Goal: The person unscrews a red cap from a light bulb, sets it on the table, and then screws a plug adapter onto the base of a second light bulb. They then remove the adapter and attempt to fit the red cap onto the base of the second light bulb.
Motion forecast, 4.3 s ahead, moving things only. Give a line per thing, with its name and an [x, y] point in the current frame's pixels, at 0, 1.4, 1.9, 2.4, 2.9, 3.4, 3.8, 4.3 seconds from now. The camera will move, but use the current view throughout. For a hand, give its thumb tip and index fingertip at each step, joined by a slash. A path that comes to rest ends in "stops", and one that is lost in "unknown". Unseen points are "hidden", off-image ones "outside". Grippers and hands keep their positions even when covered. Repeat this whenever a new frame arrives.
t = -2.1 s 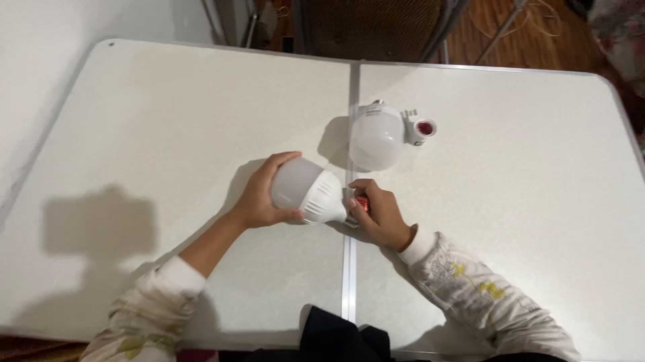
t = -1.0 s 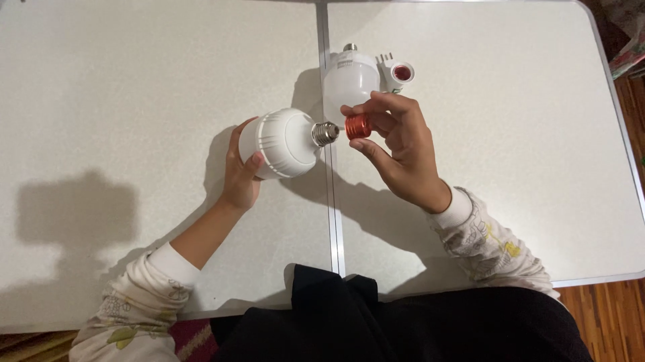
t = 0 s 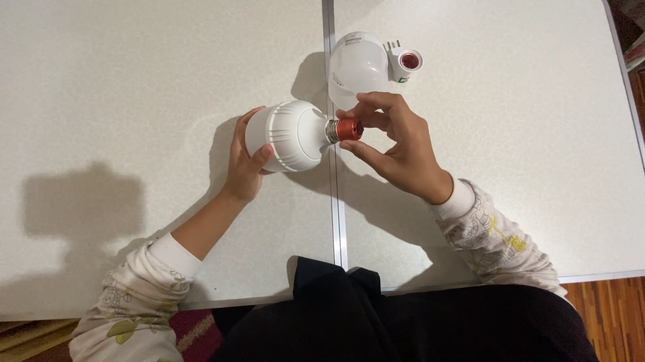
red threaded cap: [349, 129] [353, 133] [354, 133] [356, 132] [352, 135] [349, 133] [354, 136] [359, 137]
right hand: [343, 144]/[357, 97] [349, 151]/[347, 117] [350, 148]/[350, 127] [349, 145]/[359, 123] [346, 149]/[347, 131] [342, 143]/[343, 125] [347, 150]/[347, 130] [341, 142]/[346, 109]

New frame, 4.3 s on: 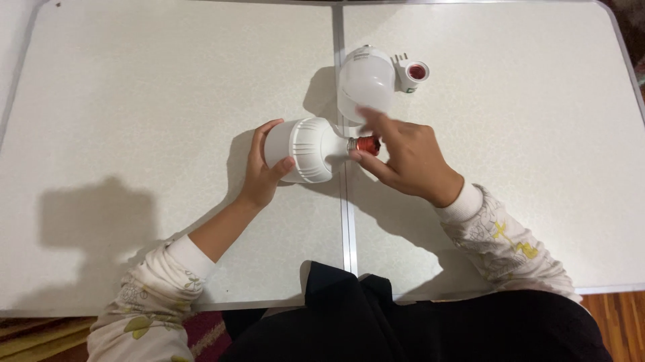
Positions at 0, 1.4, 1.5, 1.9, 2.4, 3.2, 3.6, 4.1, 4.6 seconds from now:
right hand: [351, 151]/[356, 119] [366, 164]/[360, 149] [362, 165]/[363, 147] [359, 158]/[382, 156] [363, 163]/[361, 140] [371, 166]/[365, 147] [369, 181]/[368, 132] [367, 177]/[370, 105] [376, 161]/[370, 111]

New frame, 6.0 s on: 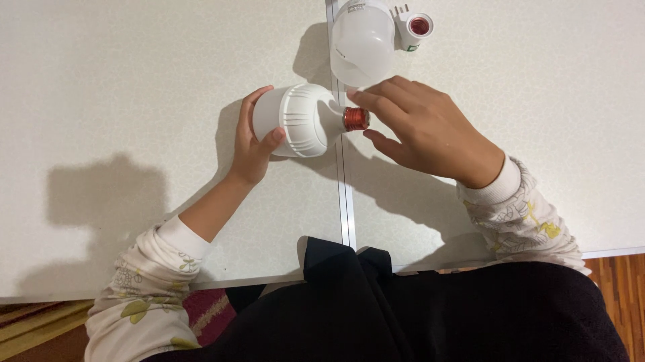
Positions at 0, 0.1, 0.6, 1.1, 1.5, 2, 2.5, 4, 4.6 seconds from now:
white light bulb with ribbed collar: [296, 121] [296, 122] [297, 121] [299, 122] [298, 122] [297, 119] [298, 122] [73, 50] [67, 59]
left hand: [282, 133]/[269, 90] [282, 133]/[269, 90] [284, 133]/[270, 90] [287, 135]/[271, 93] [284, 133]/[269, 94] [287, 135]/[266, 93] [292, 134]/[261, 88] [118, 42]/[20, 51] [118, 50]/outside
right hand: [365, 135]/[350, 93] [363, 134]/[350, 99] [360, 150]/[347, 99] [355, 140]/[346, 100] [352, 129]/[349, 87] [354, 124]/[353, 83] [352, 128]/[345, 124] [353, 137]/[340, 131] [351, 135]/[342, 135]

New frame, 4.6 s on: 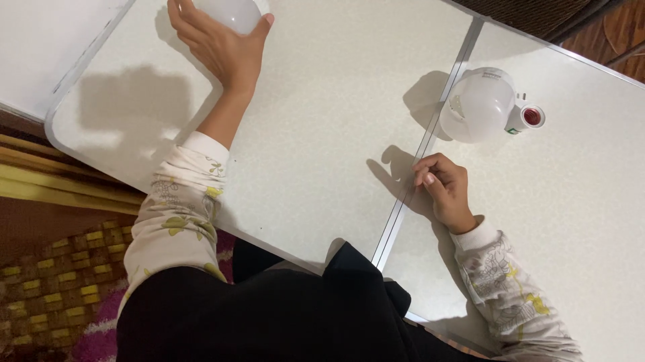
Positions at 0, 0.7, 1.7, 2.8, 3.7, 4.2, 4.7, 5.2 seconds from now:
white light bulb with ribbed collar: [235, 10] [258, 14] [273, 26] [466, 70] stops
white light bulb with faceted collar: [478, 105] [478, 105] [478, 105] [478, 105] [486, 110] [476, 105] [474, 120] [469, 114]
white plug socket adapter: [526, 118] [526, 118] [526, 118] [548, 106] [559, 111] [550, 111] [539, 118] [528, 114]
left hand: [266, 19]/outside [277, 26]/outside [290, 41]/[235, 2] [489, 169]/[503, 81] [473, 133]/[467, 64] [461, 135]/[448, 66] [460, 148]/[450, 77] [459, 148]/[445, 77]
right hand: [427, 172]/[416, 169] [425, 170]/[416, 170] [452, 161]/[462, 166] [531, 123]/[586, 95] [534, 126]/[589, 102] [530, 126]/[574, 107] [508, 126]/[554, 97] [507, 125]/[544, 98]

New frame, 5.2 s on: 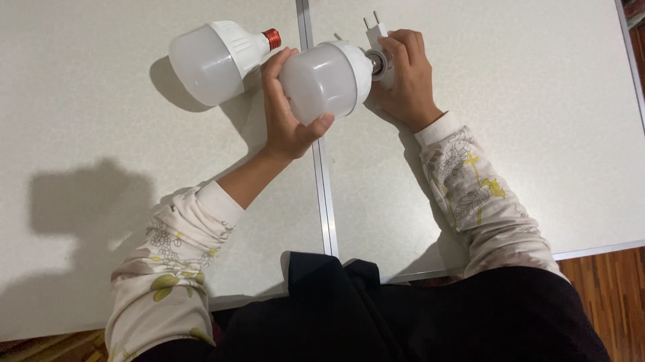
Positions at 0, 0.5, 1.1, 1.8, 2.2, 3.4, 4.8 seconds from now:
white light bulb with faceted collar: [326, 80] [320, 75] [326, 77] [353, 89] [357, 99] [349, 97] [343, 84]
white plug socket adapter: [380, 56] [382, 65] [396, 68] [415, 55] [409, 59] [402, 53] [398, 28]
left hand: [329, 117]/[284, 56] [307, 100]/[272, 50] [306, 98]/[275, 48] [346, 134]/[318, 68] [348, 142]/[347, 103] [357, 144]/[324, 80] [356, 133]/[311, 78]
right hand: [370, 73]/[381, 38] [375, 82]/[391, 48] [392, 77]/[393, 53] [425, 38]/[412, 31] [417, 41]/[400, 34] [412, 51]/[398, 32] [436, 46]/[413, 21]

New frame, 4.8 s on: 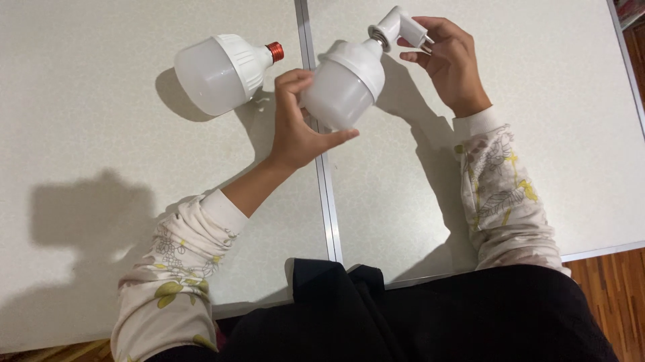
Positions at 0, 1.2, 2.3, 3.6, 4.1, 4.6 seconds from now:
white light bulb with faceted collar: [344, 84] [354, 96] [371, 114] [371, 120] [369, 119] [374, 134]
white plug socket adapter: [398, 27] [439, 43] [439, 39] [410, 63] [409, 58] [430, 76]
left hand: [357, 134]/[311, 79] [332, 131]/[318, 73] [355, 163]/[341, 90] [363, 168]/[347, 87] [361, 166]/[345, 86] [356, 183]/[362, 95]
right hand: [436, 45]/[413, 21] [432, 52]/[432, 23] [432, 44]/[434, 31] [410, 91]/[408, 25] [396, 84]/[428, 46] [411, 109]/[455, 53]

